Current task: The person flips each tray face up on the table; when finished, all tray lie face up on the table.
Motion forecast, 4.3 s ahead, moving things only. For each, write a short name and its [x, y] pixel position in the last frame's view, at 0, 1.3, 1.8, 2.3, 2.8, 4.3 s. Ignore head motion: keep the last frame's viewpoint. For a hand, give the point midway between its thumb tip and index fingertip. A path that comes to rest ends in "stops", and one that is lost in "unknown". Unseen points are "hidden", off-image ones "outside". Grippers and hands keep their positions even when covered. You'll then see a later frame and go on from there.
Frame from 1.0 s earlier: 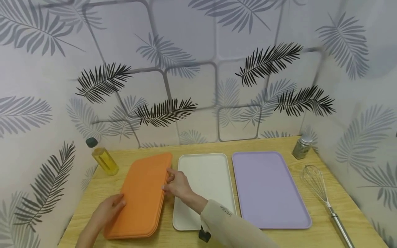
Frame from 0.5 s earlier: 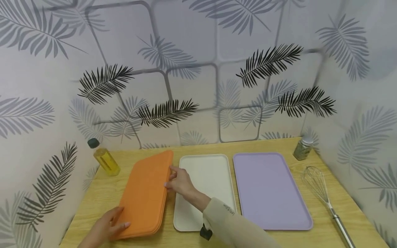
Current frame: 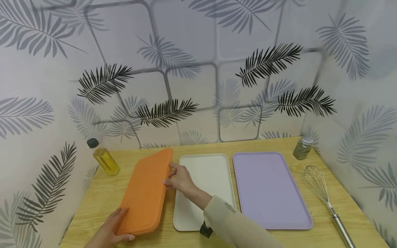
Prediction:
orange tray: [146, 192] [143, 189] [144, 186] [142, 194] [140, 193] [133, 190]
left hand: [137, 214] [141, 214] [147, 212] [138, 224] [124, 214] [98, 203]
right hand: [169, 169] [157, 160] [153, 159] [154, 155] [165, 173] [174, 174]

